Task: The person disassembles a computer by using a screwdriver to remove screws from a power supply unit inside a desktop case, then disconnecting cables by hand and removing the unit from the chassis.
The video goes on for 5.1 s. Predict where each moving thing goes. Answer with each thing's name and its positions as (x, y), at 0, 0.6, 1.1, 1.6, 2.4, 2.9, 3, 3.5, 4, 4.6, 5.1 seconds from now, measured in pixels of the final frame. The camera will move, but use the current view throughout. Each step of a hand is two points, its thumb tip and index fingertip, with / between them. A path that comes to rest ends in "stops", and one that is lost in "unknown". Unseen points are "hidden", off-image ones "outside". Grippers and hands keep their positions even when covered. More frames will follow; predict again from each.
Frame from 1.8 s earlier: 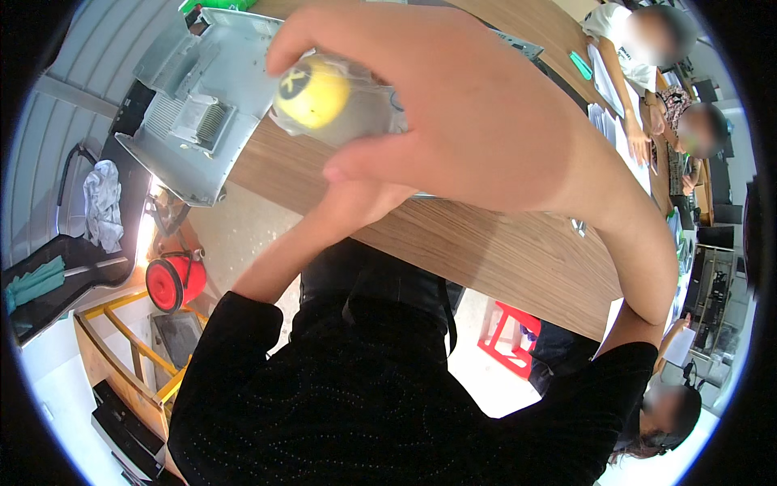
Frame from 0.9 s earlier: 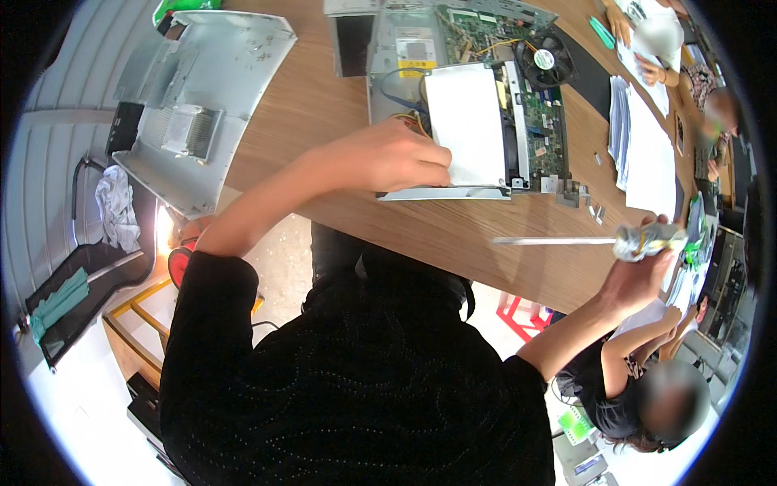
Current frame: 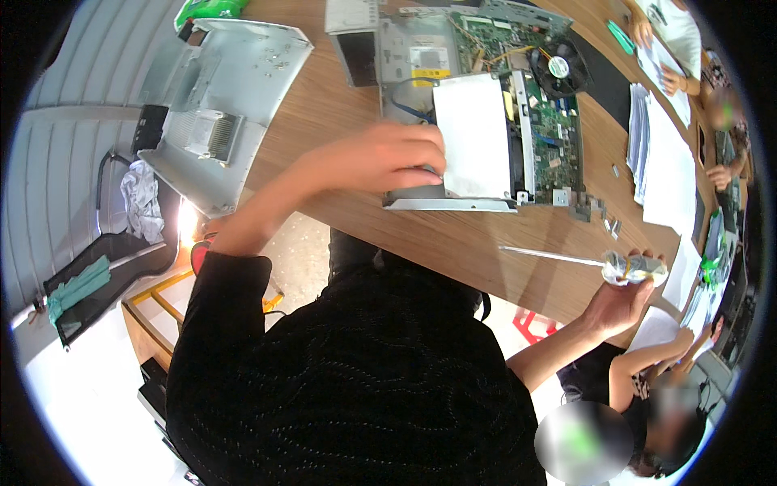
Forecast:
yellow and grey screwdriver: (613, 266) (617, 250) (633, 58) outside outside outside (468, 2) outside outside (557, 1) outside
silver-white power supply unit: (475, 136) (475, 136) (475, 136) (475, 136) (475, 136) (475, 136) (475, 136) (481, 129) (499, 134) (501, 144) (501, 142)
left hand: (435, 181)/(436, 174) (258, 61)/(257, 53) (478, 80)/(486, 54) (509, 57)/(515, 47) (501, 60)/(508, 49) (503, 60)/(510, 47) (495, 64)/(504, 52) (502, 48)/(497, 40) (509, 97)/(511, 74) (509, 107)/(507, 84) (509, 105)/(509, 82)
right hand: (649, 288)/(657, 260) (658, 277)/(665, 233) unknown

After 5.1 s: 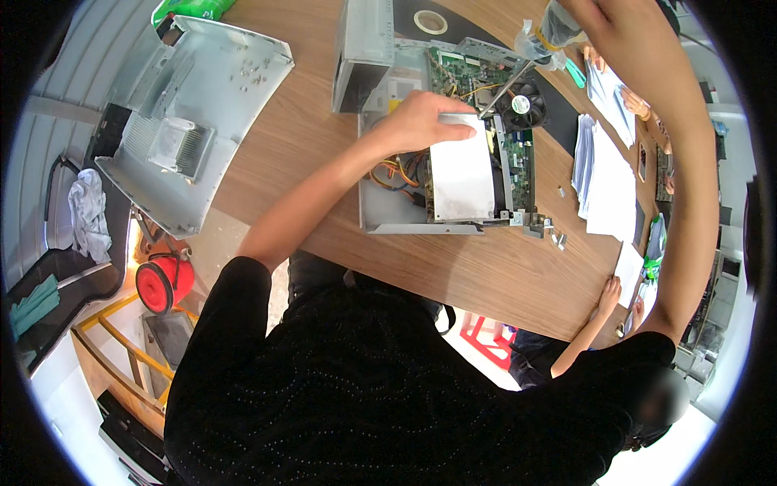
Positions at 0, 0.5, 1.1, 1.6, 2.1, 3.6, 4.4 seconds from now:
yellow and grey screwdriver: (540, 44) (528, 44) (528, 38) (538, 54) (546, 55) hidden (521, 40)
left hand: (470, 133)/(469, 112) (468, 136)/(466, 112) (468, 134)/(467, 108) (498, 96)/(499, 86) (515, 107)/(507, 91) (428, 118)/(424, 107) (243, 77)/(246, 73)
right hand: (538, 4)/outside (553, 14)/(558, 3) (559, 10)/outside (586, 41)/(584, 7) (556, 24)/outside unknown

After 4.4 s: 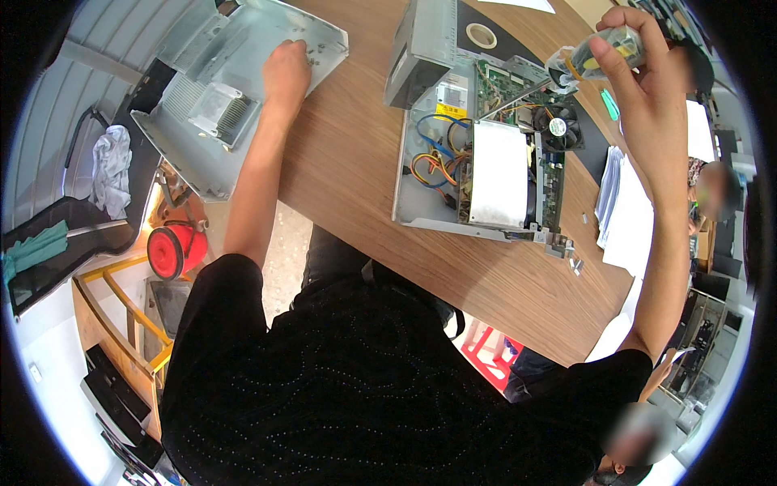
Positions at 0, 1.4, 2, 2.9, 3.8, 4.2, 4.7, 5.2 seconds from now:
yellow and grey screwdriver: (577, 67) (586, 84) (593, 103) (597, 84) (562, 65) (515, 59) (506, 48) (512, 39)
grey metal optical drive: (424, 53) (468, 67) (425, 54) (437, 54) stops
left hand: (298, 57)/(301, 54) (476, 112)/(480, 102) (441, 37)/(451, 34) (468, 110)/(484, 90) (465, 116)/(470, 110) (467, 121)/(470, 113) (466, 123)/(468, 116) (476, 120)/(479, 112)
right hand: (594, 41)/(609, 29) (598, 82)/(606, 55) (611, 106)/(624, 83) (617, 91)/(629, 62) (567, 53)/(581, 24) (522, 13)/outside (504, 37)/(495, 19) (539, 23)/outside

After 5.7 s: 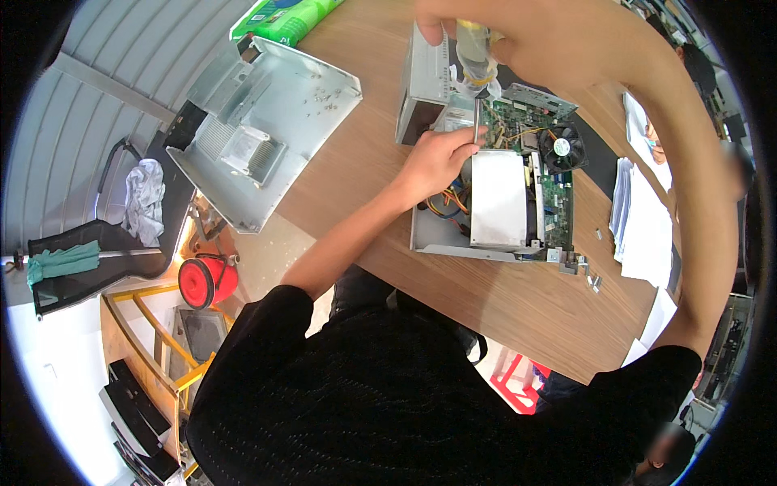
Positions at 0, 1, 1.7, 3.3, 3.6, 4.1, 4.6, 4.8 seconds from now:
yellow and grey screwdriver: (476, 67) (473, 101) (482, 109) (631, 295) (647, 222) (620, 211) (613, 214) (599, 212)
left hand: (480, 146)/(478, 143) (474, 146)/(467, 141) (466, 151)/(469, 144) (315, 99)/(313, 88) (522, 236)/(536, 222) (532, 234)/(541, 226) (528, 236)/(534, 227) (524, 236)/(529, 228)
right hand: (472, 56)/(454, 41) (463, 60)/(441, 36) (463, 49)/(445, 34) (681, 311)/(676, 261) (714, 260)/(687, 155) (704, 216)/(659, 153) (695, 219)/(656, 128) (690, 226)/(635, 119)

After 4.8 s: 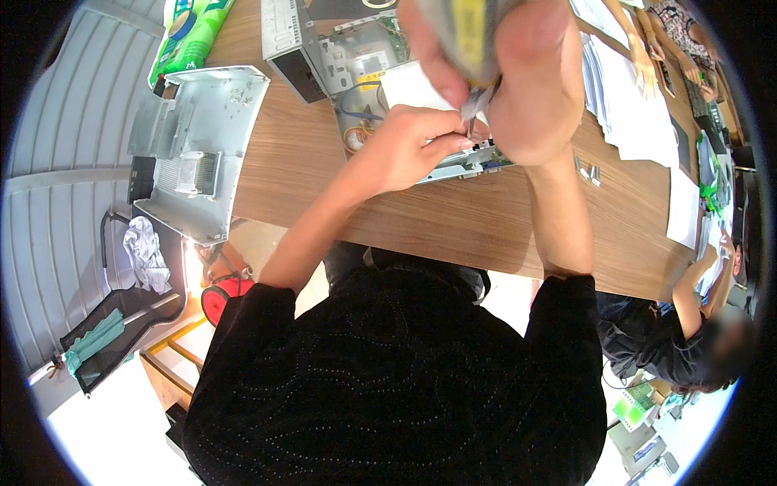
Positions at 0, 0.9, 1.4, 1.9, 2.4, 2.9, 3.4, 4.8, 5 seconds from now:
yellow and grey screwdriver: (471, 55) (437, 30) outside outside outside outside outside (531, 206) (505, 211)
left hand: (467, 144)/(472, 133) (463, 137)/(466, 132) (461, 133)/(467, 130) (459, 137)/(458, 131) (466, 119)/(460, 106) (484, 135)/(481, 112) (468, 134)/(464, 116) (232, 107)/(235, 108) (231, 101)/(233, 101)
right hand: (633, 7)/outside outside (275, 7)/outside (321, 103)/outside (287, 28)/outside (355, 76)/outside (416, 60)/outside (513, 204)/(521, 176) (493, 220)/(497, 190)

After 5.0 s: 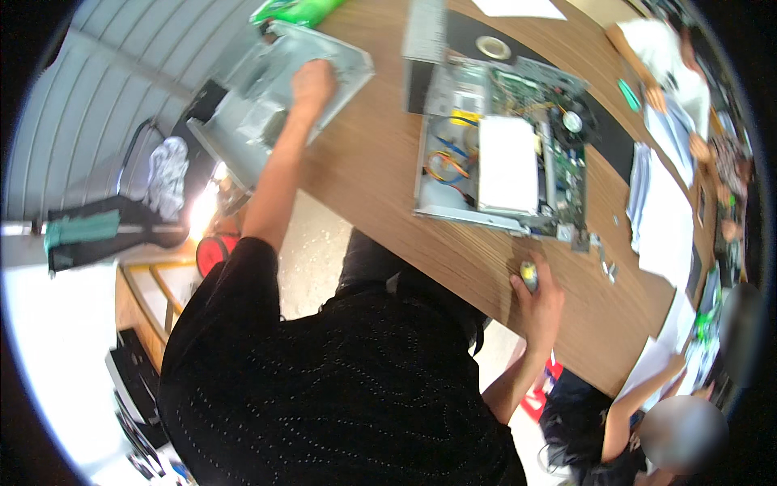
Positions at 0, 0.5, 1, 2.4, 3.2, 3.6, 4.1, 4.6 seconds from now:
yellow and grey screwdriver: (529, 277) (545, 282) stops
silver-white power supply unit: (509, 165) (509, 165) (509, 171) (492, 160) (512, 164) stops
left hand: (326, 75)/(327, 76) (452, 172)/(455, 157) (517, 158)/(535, 141) (473, 144)/(491, 116) (497, 172)/(497, 151) (492, 161)/(495, 134) (492, 209)/(513, 185) (493, 202)/(510, 189)
right hand: (517, 280)/(531, 256) (510, 282)/(521, 259) (554, 174)/(546, 168) (547, 174)/(543, 166) (551, 174)/(549, 167) (520, 175)/(539, 145) (536, 169)/(545, 147) (540, 169)/(546, 149)

